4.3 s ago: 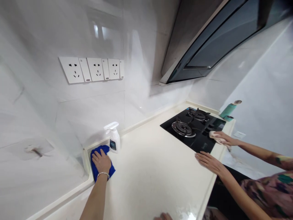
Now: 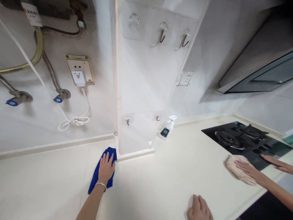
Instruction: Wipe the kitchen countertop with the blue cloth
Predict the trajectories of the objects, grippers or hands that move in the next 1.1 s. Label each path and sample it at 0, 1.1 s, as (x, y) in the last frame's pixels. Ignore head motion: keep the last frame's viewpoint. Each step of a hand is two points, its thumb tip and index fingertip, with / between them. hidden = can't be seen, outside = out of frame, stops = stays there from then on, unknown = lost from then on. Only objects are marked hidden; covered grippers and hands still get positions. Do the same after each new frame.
blue cloth: (103, 169) (127, 182)
left hand: (113, 163)/(113, 154) (134, 178)/(136, 167)

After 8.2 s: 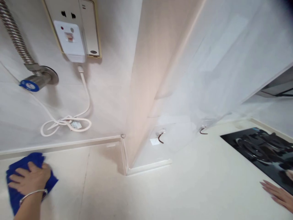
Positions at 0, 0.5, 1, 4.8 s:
blue cloth: (29, 179) (86, 169) (108, 167) (181, 164)
left hand: (41, 165)/(30, 165) (97, 156)/(91, 148) (120, 160)/(118, 150) (140, 213)/(129, 197)

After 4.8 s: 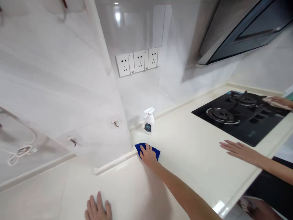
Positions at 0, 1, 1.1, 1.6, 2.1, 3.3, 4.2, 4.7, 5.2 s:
blue cloth: (147, 152) (135, 173) (122, 178) (115, 183) (189, 175) (197, 217) (116, 200) outside outside
left hand: (105, 203)/(99, 194) (105, 205)/(99, 195) (105, 205)/(99, 196) (103, 205)/(94, 197) (104, 204)/(97, 195) (109, 203)/(102, 192) outside outside outside
right hand: (142, 152)/(141, 146) (129, 175)/(130, 164) (116, 183)/(116, 171) (110, 191)/(108, 178) (183, 174)/(182, 164) outside/(187, 205) (107, 212)/(108, 193) outside outside/(142, 216)

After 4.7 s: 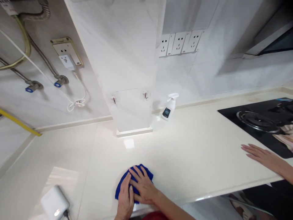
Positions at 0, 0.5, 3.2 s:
blue cloth: (134, 183) (140, 183) (136, 169)
left hand: (130, 188)/(130, 176) (129, 194)/(137, 179) (144, 167)/(139, 157)
right hand: (132, 195)/(126, 177) (155, 175)/(149, 167) (209, 198)/(194, 193)

